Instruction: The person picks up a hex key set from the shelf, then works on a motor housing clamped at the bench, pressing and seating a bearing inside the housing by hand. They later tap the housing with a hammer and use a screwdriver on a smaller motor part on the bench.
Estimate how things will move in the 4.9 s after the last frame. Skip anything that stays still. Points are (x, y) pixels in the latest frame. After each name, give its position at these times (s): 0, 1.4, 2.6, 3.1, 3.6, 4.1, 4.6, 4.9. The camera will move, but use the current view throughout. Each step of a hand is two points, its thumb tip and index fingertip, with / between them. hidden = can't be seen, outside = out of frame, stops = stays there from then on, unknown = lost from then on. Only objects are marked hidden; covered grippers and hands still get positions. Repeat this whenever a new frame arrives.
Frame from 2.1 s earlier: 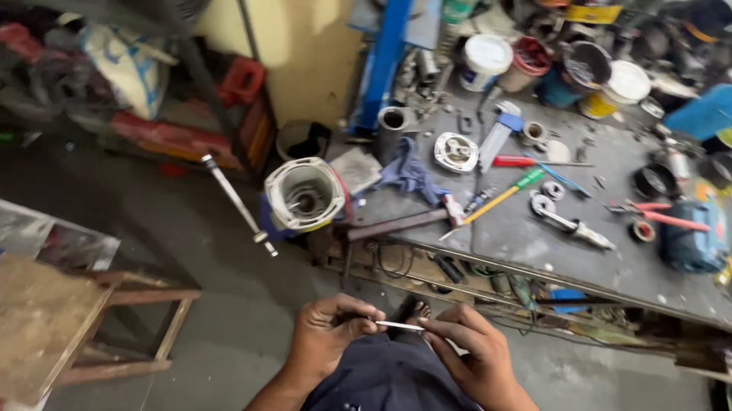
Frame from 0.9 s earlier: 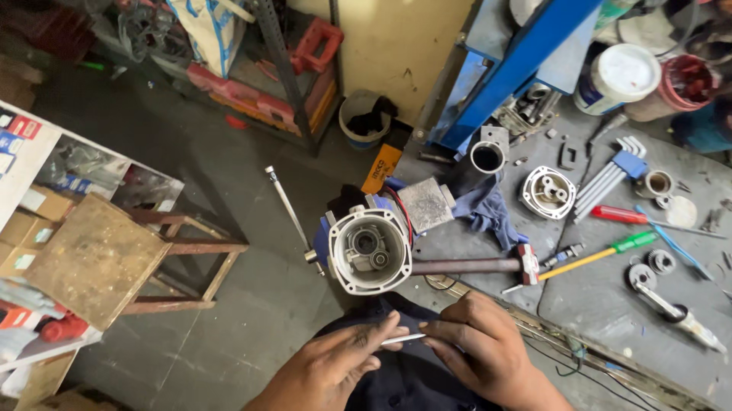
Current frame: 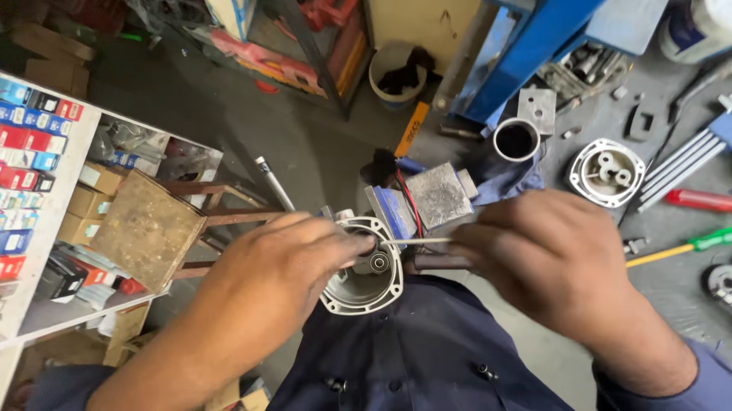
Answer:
thin metal rod tool: (419, 241) (446, 281) (478, 269) (450, 238) (466, 222) (470, 243) (478, 307) (477, 310)
left hand: (334, 274)/(359, 250) (303, 312)/(320, 271) (273, 270)/(286, 271) (343, 284)/(327, 263) (334, 279)/(323, 263) (318, 297)/(304, 267) (272, 361)/(315, 320) (256, 367)/(305, 332)
right hand: (465, 257)/(474, 239) (460, 289)/(467, 281) (474, 280)/(480, 273) (439, 251)/(442, 244) (458, 240)/(457, 230) (470, 257)/(469, 251) (478, 297)/(482, 292) (474, 299)/(480, 293)

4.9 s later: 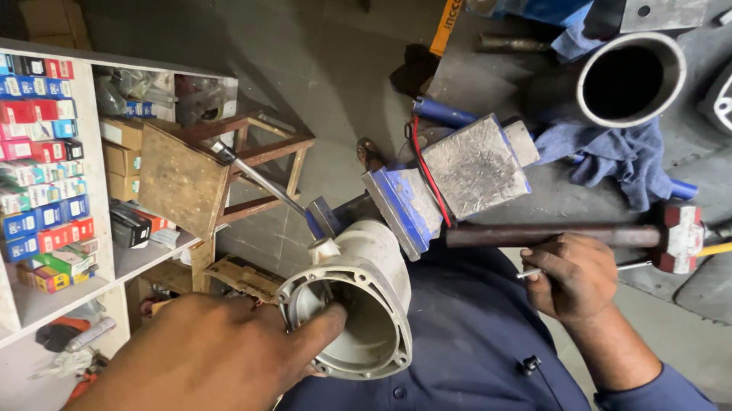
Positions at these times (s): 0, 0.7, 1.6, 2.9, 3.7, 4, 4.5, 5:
thin metal rod tool: (530, 273) (526, 272) (519, 258) (521, 234) stops
left hand: (260, 361)/(316, 310) (278, 405)/(305, 308) (311, 318)/(321, 307) (332, 275)/(331, 272) (322, 283)/(325, 273) (319, 281)/(323, 269) (322, 277)/(332, 259) (315, 288)/(321, 277)
right hand: (527, 259)/(535, 252) (525, 257)/(530, 250) (522, 250)/(526, 239) (520, 227)/(529, 220) stops

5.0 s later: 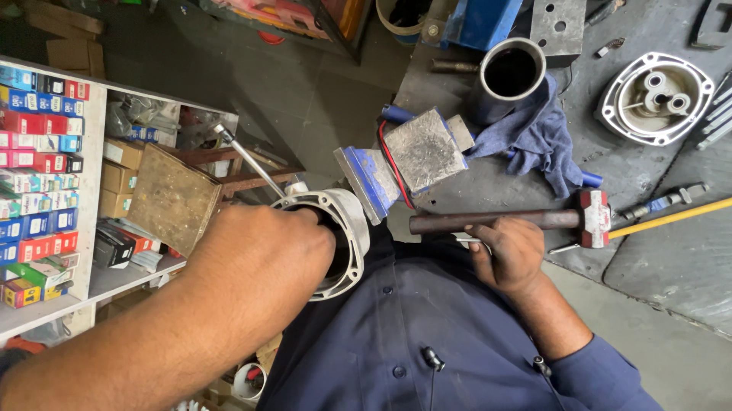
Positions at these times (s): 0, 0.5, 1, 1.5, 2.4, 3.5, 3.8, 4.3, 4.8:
thin metal rod tool: (470, 240) (468, 243) (470, 237) (495, 243) (406, 210) (458, 221) (445, 288) (417, 272) (403, 280)
left hand: (287, 268)/(293, 259) (288, 273)/(293, 264) (288, 271)/(294, 262) (325, 249)/(327, 248) (351, 241)/(353, 232) (356, 238)/(359, 228) (316, 241)/(321, 229) (359, 260)/(341, 225) (338, 246)/(323, 236)
right hand: (469, 236)/(474, 229) (469, 240)/(473, 232) (472, 233)/(475, 227) (505, 230)/(492, 222) (406, 207)/(389, 195) (439, 226)/(443, 204) (408, 282)/(421, 263) (394, 260)/(393, 246) (388, 263)/(384, 254)

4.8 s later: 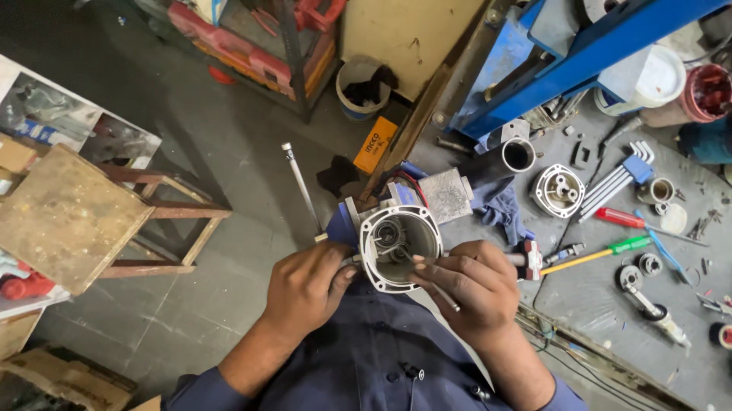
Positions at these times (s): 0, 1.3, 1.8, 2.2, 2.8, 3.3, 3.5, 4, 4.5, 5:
thin metal rod tool: (432, 285) (431, 286) (429, 283) (428, 280) (426, 276) (412, 259) (409, 257) (408, 272) (396, 224) (400, 225)
left hand: (355, 264)/(344, 254) (357, 262)/(344, 260) (350, 257)/(356, 273) (355, 273)/(344, 263) (343, 257)/(351, 274) (350, 274)/(348, 258) (344, 274)/(340, 252) (345, 274)/(341, 267) (347, 274)/(345, 269) (344, 267)/(350, 257)
right hand: (413, 274)/(423, 263) (405, 281)/(419, 268) (404, 281)/(418, 267) (405, 280)/(418, 267) (402, 276)/(413, 259) (398, 265)/(409, 252) (396, 264)/(406, 253) (393, 273)/(399, 258) (387, 230)/(402, 217) (388, 243)/(406, 229)

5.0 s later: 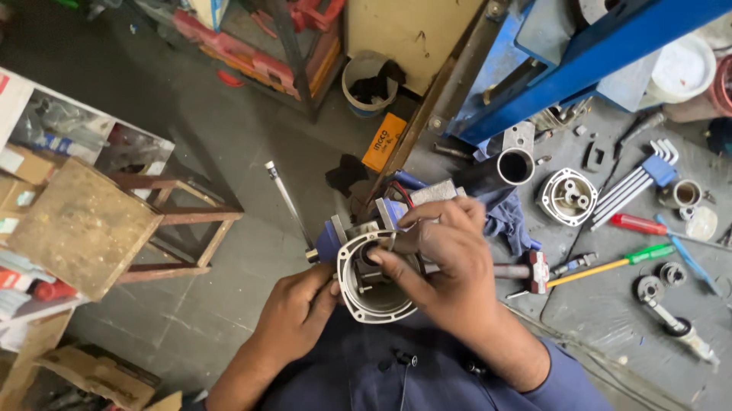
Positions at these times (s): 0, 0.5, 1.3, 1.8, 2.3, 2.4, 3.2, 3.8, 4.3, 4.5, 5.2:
thin metal rod tool: (385, 247) (423, 277) (386, 270) (401, 297) (395, 292) (393, 287) (380, 274) (382, 274) (408, 287) (401, 277) (391, 298)
left hand: (336, 284)/(343, 272) (319, 264)/(333, 288) (322, 276)/(317, 276) (322, 272)/(325, 284) (332, 288)/(328, 276) (333, 289)/(329, 276) (324, 286)/(330, 300) (332, 297)/(322, 291) (332, 285)/(329, 286) (341, 280)/(329, 274) (333, 268)/(342, 302)
right hand: (373, 266)/(392, 252) (399, 286)/(416, 268) (375, 284)/(384, 269) (383, 309)/(391, 290) (381, 305)/(392, 287) (380, 299)/(390, 282) (374, 280)/(380, 271) (376, 282)/(383, 272) (395, 291)/(410, 280) (390, 282)/(401, 275) (388, 294)/(392, 293)

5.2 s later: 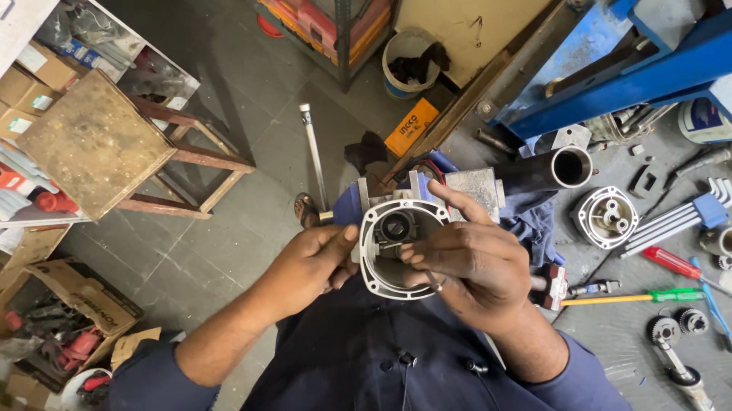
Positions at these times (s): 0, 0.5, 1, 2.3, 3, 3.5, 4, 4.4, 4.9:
thin metal rod tool: (421, 269) (413, 249) (423, 306) (421, 264) (416, 259) (436, 257) (458, 256) (476, 255) (455, 257)
left hand: (353, 230)/(353, 268) (347, 265)/(352, 259) (342, 268)/(346, 260) (342, 263)/(334, 244) (335, 247)/(335, 278) (446, 244)/(461, 212) unknown
right hand: (419, 264)/(423, 264) (410, 249)/(419, 250) (398, 295)/(418, 288) (403, 270)/(424, 259) (414, 261)/(427, 257) (449, 255)/(440, 236) (460, 251)/(467, 219) (460, 240)/(476, 244) (437, 256)/(461, 253)

